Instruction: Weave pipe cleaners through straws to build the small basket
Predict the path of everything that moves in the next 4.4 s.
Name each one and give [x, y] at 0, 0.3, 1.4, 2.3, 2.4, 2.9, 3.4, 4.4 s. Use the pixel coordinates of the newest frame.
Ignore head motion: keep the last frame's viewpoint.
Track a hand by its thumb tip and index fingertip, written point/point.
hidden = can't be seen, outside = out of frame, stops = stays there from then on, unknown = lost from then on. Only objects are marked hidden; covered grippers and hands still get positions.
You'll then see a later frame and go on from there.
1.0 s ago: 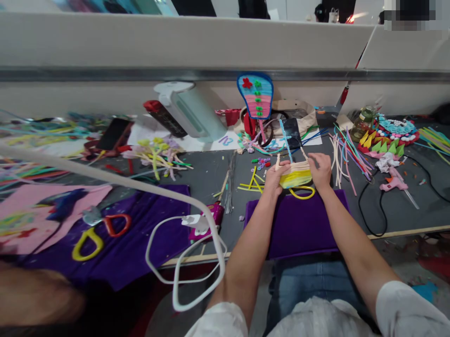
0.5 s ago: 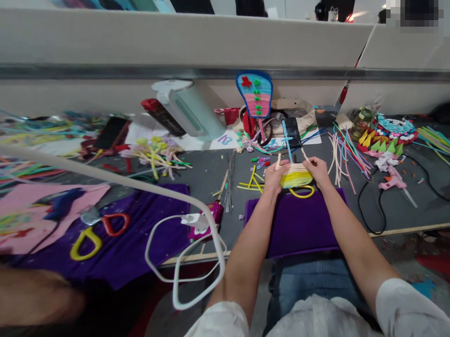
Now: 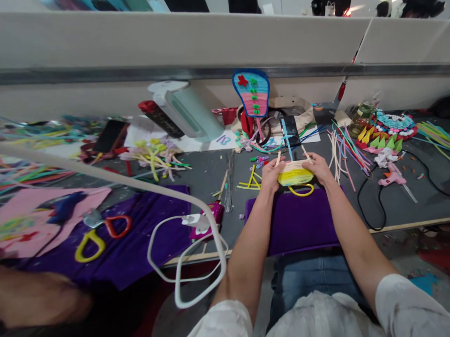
yellow and peach woven basket piece: [295, 173] [294, 173] [293, 159] [292, 156] [292, 156] [292, 156] [293, 161] [290, 173]
left hand: [287, 162]/[285, 159] [285, 161]/[284, 159] [280, 161]/[280, 156] [278, 160]/[277, 154] [279, 160]/[278, 155] [279, 160]/[278, 154] [281, 163]/[282, 157] [273, 159]/[282, 159]
right hand: [302, 164]/[303, 157] [302, 163]/[301, 160] [306, 158]/[305, 154] [300, 167]/[300, 157] [298, 167]/[300, 156] [302, 158]/[301, 156] [306, 156]/[306, 154] [308, 157]/[307, 158]

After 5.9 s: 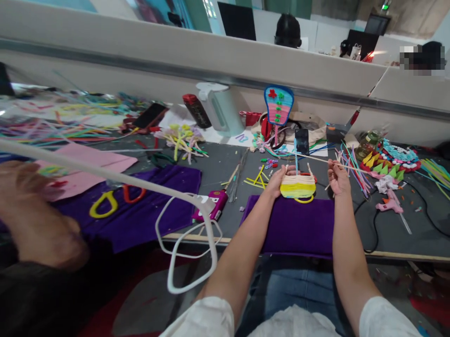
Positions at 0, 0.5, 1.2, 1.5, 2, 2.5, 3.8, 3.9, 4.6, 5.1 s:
peach pipe cleaner: [326, 161] [335, 165] [318, 169] [317, 170] [309, 172] [304, 173] [300, 175] [300, 175] [304, 175] [304, 175]
left hand: [285, 164]/[295, 167] [281, 162]/[294, 164] [295, 176]/[296, 168] [296, 177]/[295, 170] stops
right hand: [333, 166]/[335, 163] [347, 162]/[347, 165] [327, 166]/[329, 168] [326, 167]/[329, 169] [318, 167]/[321, 170] [311, 170]/[314, 171] [316, 173]/[317, 173] [316, 173]/[317, 174] [320, 173]/[321, 174] [321, 173]/[323, 174]

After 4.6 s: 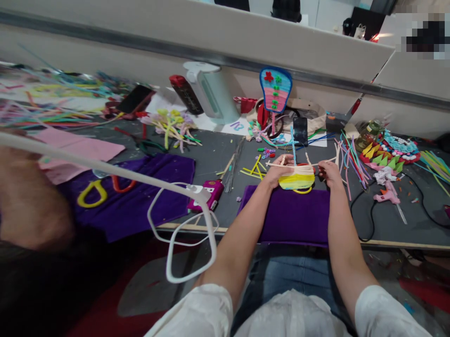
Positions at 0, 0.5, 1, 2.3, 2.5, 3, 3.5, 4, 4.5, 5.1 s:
yellow and peach woven basket piece: [297, 177] [297, 177] [297, 177] [290, 181] [289, 181] [290, 179] [293, 180] [296, 179] [298, 177] [300, 182]
peach pipe cleaner: [302, 166] [302, 165] [303, 165] [280, 171] [280, 169] [286, 159] [292, 166] [295, 166] stops
left hand: [294, 172]/[292, 158] [294, 171]/[293, 158] [295, 169]/[292, 159] [294, 169]/[292, 150] [295, 171]/[293, 151] [290, 166]/[291, 163] [279, 153]/[285, 164] [273, 152]/[281, 164] [283, 155]/[287, 163] [301, 170]/[296, 167]
right hand: [318, 164]/[320, 165] [319, 164]/[321, 165] [316, 165]/[316, 162] [284, 171]/[279, 163] [283, 169]/[281, 168] [292, 163]/[291, 165] [299, 160]/[301, 161] [315, 154]/[317, 159] [320, 155]/[321, 159] [319, 157]/[318, 160]

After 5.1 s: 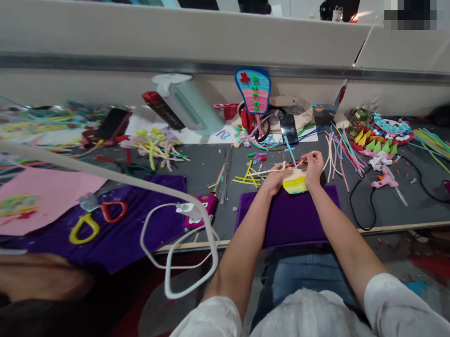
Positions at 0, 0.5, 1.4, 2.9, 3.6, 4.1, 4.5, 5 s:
yellow and peach woven basket piece: [295, 181] [291, 177] [288, 173] [291, 168] [287, 171] stops
peach pipe cleaner: [288, 167] [286, 165] [283, 163] [283, 158] [280, 161] [281, 161] [283, 161] [285, 162]
left hand: [294, 169]/[289, 167] [287, 166]/[280, 167] [284, 162]/[281, 164] [273, 156]/[277, 160] [283, 162]/[282, 161] stops
right hand: [310, 152]/[310, 156] [303, 154]/[306, 157] [304, 155]/[305, 157] [308, 153]/[310, 155] [303, 154]/[305, 156] [300, 155]/[303, 156] [290, 160]/[299, 159] [292, 160]/[300, 158]

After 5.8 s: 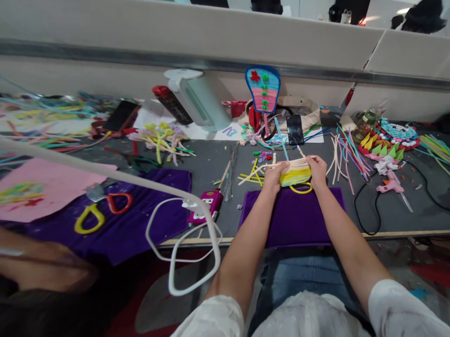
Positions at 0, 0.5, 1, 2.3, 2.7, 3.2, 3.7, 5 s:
right hand: [308, 157]/[308, 159] [309, 156]/[313, 160] [306, 157]/[306, 157] [303, 164]/[298, 156] [304, 165]/[298, 164] [305, 160]/[306, 160] [306, 160]/[309, 158] [304, 161]/[305, 161]

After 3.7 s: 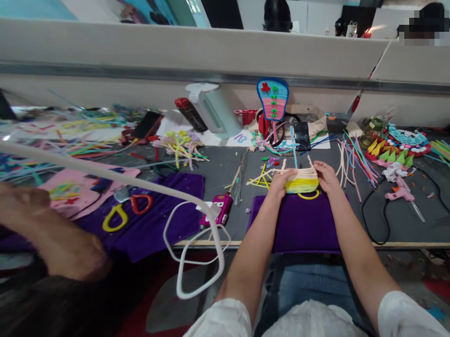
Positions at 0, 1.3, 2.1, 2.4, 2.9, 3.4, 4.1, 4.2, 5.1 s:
right hand: [313, 166]/[316, 164] [311, 167]/[312, 167] [312, 171]/[313, 173] [312, 169]/[313, 172] [314, 166]/[312, 169] [314, 167]/[313, 168] [314, 169]/[314, 170] [314, 169]/[314, 170] [312, 166]/[313, 166]

